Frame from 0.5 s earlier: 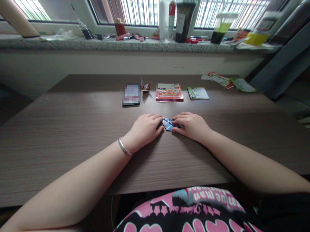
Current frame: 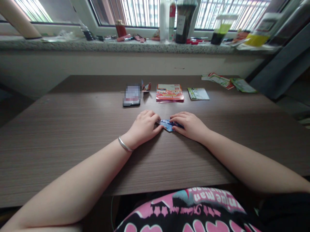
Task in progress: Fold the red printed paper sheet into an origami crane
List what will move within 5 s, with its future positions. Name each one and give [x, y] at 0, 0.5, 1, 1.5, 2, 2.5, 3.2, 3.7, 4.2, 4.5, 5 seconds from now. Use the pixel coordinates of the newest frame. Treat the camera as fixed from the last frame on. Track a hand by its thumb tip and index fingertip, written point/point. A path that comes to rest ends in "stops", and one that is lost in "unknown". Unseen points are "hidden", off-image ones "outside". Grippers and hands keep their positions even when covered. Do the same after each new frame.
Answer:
left hand: [163, 126]/[160, 122] [163, 126]/[161, 122] [166, 126]/[165, 124] [164, 126]/[167, 127] [165, 129]/[170, 130] [165, 129]/[167, 129] [168, 128]/[164, 124] [164, 126]/[163, 123] [164, 126]/[165, 125] [165, 126]/[163, 126] [164, 125]/[164, 128]
right hand: [173, 128]/[169, 123] [174, 128]/[172, 120] [176, 123]/[176, 122] [174, 130]/[173, 129] [175, 125]/[170, 126] [174, 126]/[172, 126] [171, 129]/[172, 113] [172, 127]/[173, 123] [172, 125]/[171, 126] stops

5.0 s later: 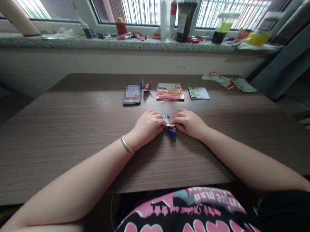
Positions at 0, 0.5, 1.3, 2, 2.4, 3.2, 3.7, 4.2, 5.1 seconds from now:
folded blue printed origami paper: [170, 127] [170, 127] [170, 125] [171, 119] [171, 119] [171, 119] [170, 123] stops
left hand: [165, 124]/[164, 127] [165, 126]/[165, 128] [165, 130]/[166, 130] [168, 141]/[173, 124] [166, 140]/[168, 120] [163, 131]/[160, 122] [166, 128]/[170, 126] [166, 126]/[165, 127] [168, 127]/[165, 128]
right hand: [174, 125]/[171, 125] [175, 126]/[170, 127] [176, 127]/[174, 124] [176, 125]/[171, 123] [178, 123]/[171, 120] [182, 120]/[183, 121] [172, 128]/[172, 126] [171, 128]/[171, 128] [171, 129]/[172, 129]

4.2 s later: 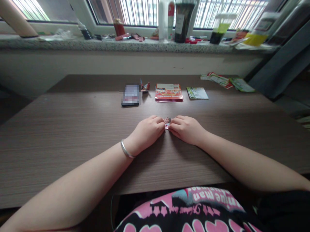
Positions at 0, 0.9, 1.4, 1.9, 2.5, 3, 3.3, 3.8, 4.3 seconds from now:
left hand: [164, 127]/[163, 129] [167, 128]/[164, 129] [166, 131]/[165, 131] [166, 131]/[168, 127] [166, 131]/[172, 128] stops
right hand: [170, 129]/[169, 129] [170, 130]/[171, 130] [170, 128]/[172, 130] [172, 127]/[176, 130] stops

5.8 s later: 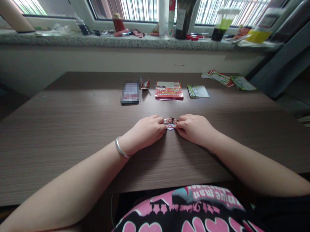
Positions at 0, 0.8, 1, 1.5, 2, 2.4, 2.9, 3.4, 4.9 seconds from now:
left hand: [166, 130]/[166, 129] [163, 130]/[159, 132] [163, 130]/[162, 129] [166, 131]/[169, 128] [165, 131]/[168, 128] [167, 131]/[170, 125] [167, 131]/[166, 127] [167, 129]/[163, 130] [165, 132]/[166, 132]
right hand: [178, 128]/[179, 130] [181, 127]/[180, 129] [181, 125]/[179, 126] [177, 125]/[176, 124] [178, 127]/[173, 128] [175, 132]/[171, 132] [172, 132]/[170, 129] [170, 132]/[169, 129] [172, 128]/[173, 129]

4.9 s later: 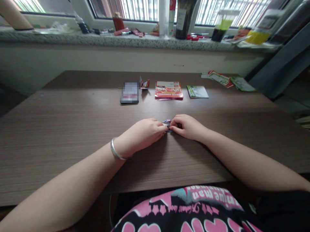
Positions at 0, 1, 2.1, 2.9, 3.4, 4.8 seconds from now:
right hand: [171, 128]/[172, 129] [172, 127]/[175, 129] [173, 126]/[176, 128] [174, 124]/[177, 126] [174, 125]/[177, 127] [182, 127]/[180, 131]

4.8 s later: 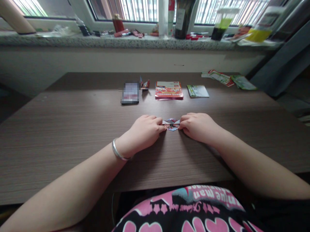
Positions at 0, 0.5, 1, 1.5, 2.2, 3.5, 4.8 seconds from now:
left hand: [160, 130]/[165, 130] [159, 129]/[163, 130] [164, 126]/[163, 120] [165, 129]/[164, 122] [165, 129]/[168, 117] [165, 128]/[168, 125] [163, 127]/[165, 127]
right hand: [183, 127]/[181, 131] [184, 127]/[180, 129] [175, 128]/[173, 121] [174, 128]/[172, 120] [173, 124]/[173, 123] [175, 126]/[172, 126] [172, 129]/[170, 130]

